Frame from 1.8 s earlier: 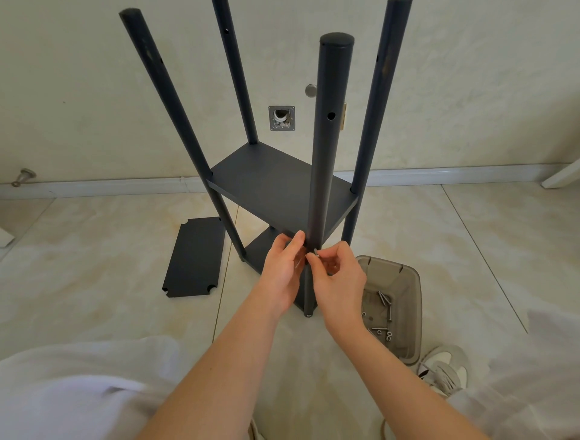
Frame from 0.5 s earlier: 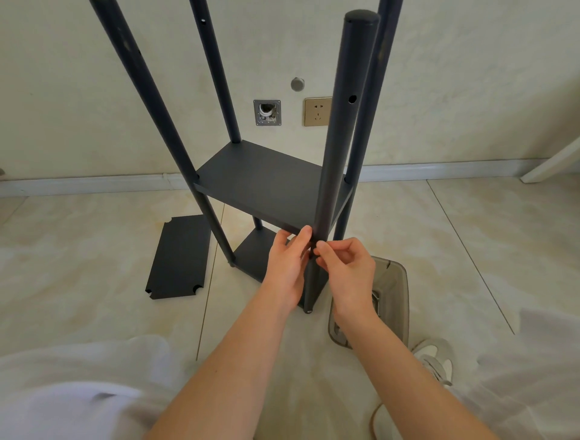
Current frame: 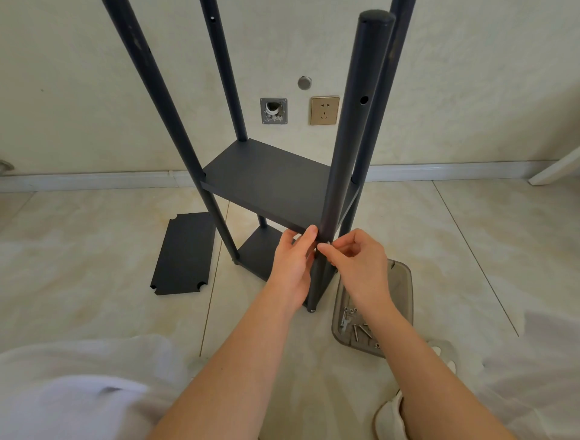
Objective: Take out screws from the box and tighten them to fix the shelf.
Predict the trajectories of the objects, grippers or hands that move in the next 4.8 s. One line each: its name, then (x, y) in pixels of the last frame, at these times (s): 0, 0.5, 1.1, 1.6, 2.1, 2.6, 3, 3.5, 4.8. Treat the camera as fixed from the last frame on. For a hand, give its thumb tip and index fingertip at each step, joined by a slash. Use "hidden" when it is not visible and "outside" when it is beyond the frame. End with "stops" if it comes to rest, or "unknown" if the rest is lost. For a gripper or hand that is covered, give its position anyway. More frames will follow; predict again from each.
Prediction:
black four-legged shelf rack: (274, 184) (274, 183) (275, 183) (276, 183) (277, 185) (278, 184) (279, 183) (279, 185) (288, 182)
silver screw: (322, 245) (322, 243) (326, 244) (329, 243) (335, 245) (334, 245) (335, 244) (335, 247) hidden
left hand: (314, 227)/(313, 225) (314, 226)/(315, 226) (318, 228)/(323, 228) (332, 244)/(322, 233) (330, 247)/(279, 204) (331, 248)/(321, 220) (328, 244)/(281, 202) (327, 243)/(316, 236) (330, 246)/(328, 225)
right hand: (321, 241)/(333, 245) (321, 240)/(331, 245) (320, 247)/(329, 244) (352, 226)/(347, 227) (325, 215)/(323, 220) (327, 214)/(325, 216) (326, 214)/(321, 213) (328, 216)/(323, 219) (366, 286)/(363, 284)

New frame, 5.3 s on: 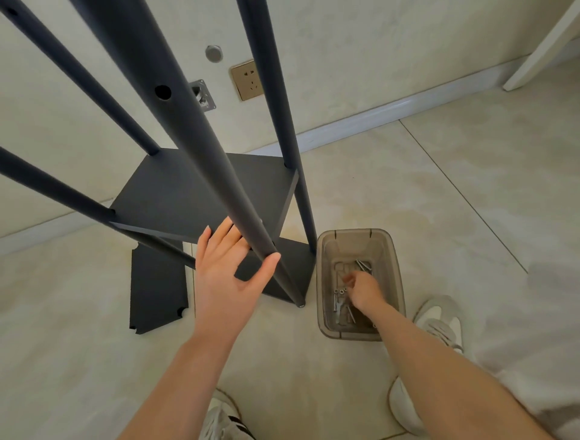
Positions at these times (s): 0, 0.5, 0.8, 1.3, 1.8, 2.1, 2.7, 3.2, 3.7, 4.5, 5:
black four-legged shelf rack: (199, 195) (205, 194) (206, 196) (206, 193) (206, 188) (207, 191) (121, 208) (93, 272) (142, 320) (170, 329) (170, 329)
translucent gray plastic box: (360, 284) (360, 284) (365, 285) (388, 251) stops
small metal nut: hidden hidden hidden hidden hidden hidden (204, 201) (161, 250) hidden hidden hidden
left hand: (275, 254)/(270, 230) (276, 251)/(265, 222) (278, 251)/(266, 221) (282, 249)/(263, 212) (286, 237)/(272, 195) (284, 239)/(271, 197) (169, 201)/(164, 179) (82, 294)/(106, 277) (153, 331)/(151, 326) (172, 345)/(172, 355) (177, 346)/(134, 361)
right hand: (352, 287)/(344, 282) (351, 290)/(347, 288) (353, 265)/(355, 270) (379, 231)/(378, 224) (325, 207)/(315, 217) (282, 225)/(275, 238) (202, 183)/(203, 208) (152, 243)/(162, 253) (169, 282)/(182, 283) (183, 305)/(199, 301) (183, 311)/(202, 303)

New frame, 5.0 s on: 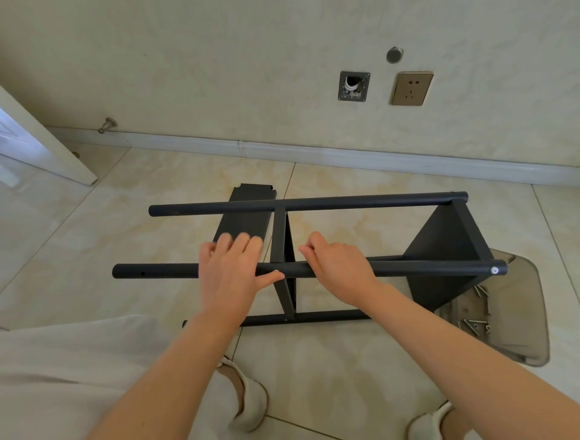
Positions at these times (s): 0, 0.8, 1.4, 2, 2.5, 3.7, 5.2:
small metal nut: hidden (295, 258) (285, 267) hidden hidden hidden hidden
left hand: (285, 271)/(253, 264) (283, 271)/(287, 223) (280, 286)/(284, 236) stops
right hand: (300, 247)/(310, 250) (295, 252)/(302, 260) (285, 262)/(284, 264) (277, 274)/(277, 276) (278, 276)/(275, 280) (277, 277)/(273, 282) (276, 279)/(274, 286)

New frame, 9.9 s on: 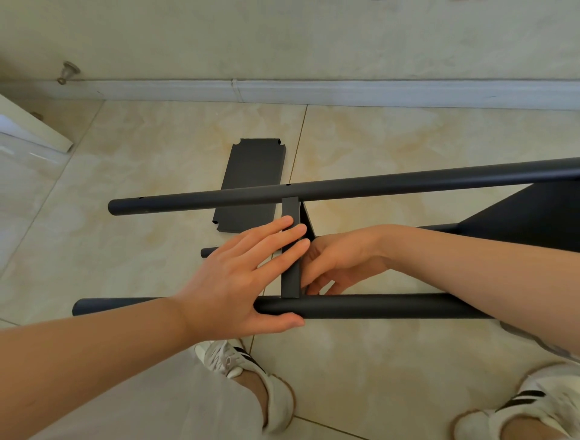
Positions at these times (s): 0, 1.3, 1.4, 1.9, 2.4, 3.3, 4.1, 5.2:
black four-legged shelf rack: (293, 260) (292, 260) (292, 261) (296, 269) (300, 265) (300, 261) (251, 196) (413, 93)
left hand: (305, 313)/(306, 238) (306, 311)/(303, 238) (305, 310)/(303, 238) (308, 309)/(302, 238) (296, 293)/(294, 258) (239, 262)/(240, 255) (171, 101)/(172, 95) (368, 1)/outside
right hand: (295, 286)/(288, 294) (297, 287)/(289, 295) (297, 288)/(289, 296) (300, 287)/(296, 296) (336, 295)/(330, 287) (340, 279)/(329, 270) (320, 195)/(304, 181) outside

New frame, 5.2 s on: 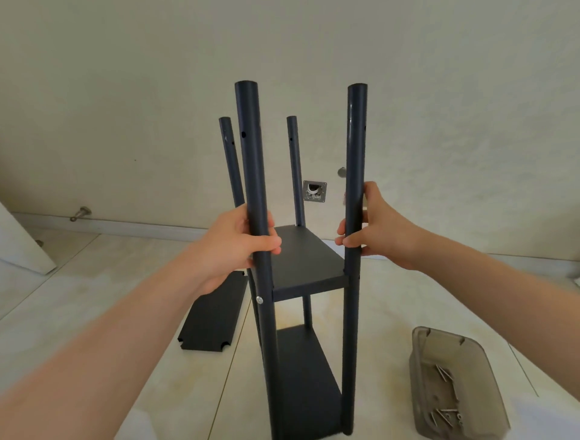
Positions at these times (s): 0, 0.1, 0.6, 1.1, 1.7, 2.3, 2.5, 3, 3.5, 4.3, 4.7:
black four-legged shelf rack: (297, 261) (297, 256) (305, 254) (306, 263) (308, 274) (306, 281) (304, 280) stops
translucent gray plastic box: (456, 386) (456, 386) (456, 386) (456, 386) (456, 386) (456, 386) (456, 386) (456, 386) (456, 386) (457, 387) (403, 395)
left hand: (280, 240)/(275, 225) (278, 242)/(275, 225) (278, 249)/(275, 232) (276, 265)/(274, 245) (270, 291)/(268, 275) (323, 349)/(320, 376) (316, 328)/(314, 338) (324, 328)/(330, 336) (326, 328)/(326, 331) (327, 326)/(336, 329) (328, 327)/(336, 328)
right hand: (340, 242)/(343, 195) (338, 243)/(344, 199) (342, 253)/(350, 212) (346, 263)/(349, 231) (349, 287)/(345, 261) (340, 297)/(338, 284) (339, 297)/(337, 284) (339, 298)/(338, 284) (353, 310)/(347, 288) (421, 403)/(426, 400) (359, 415)/(368, 406)

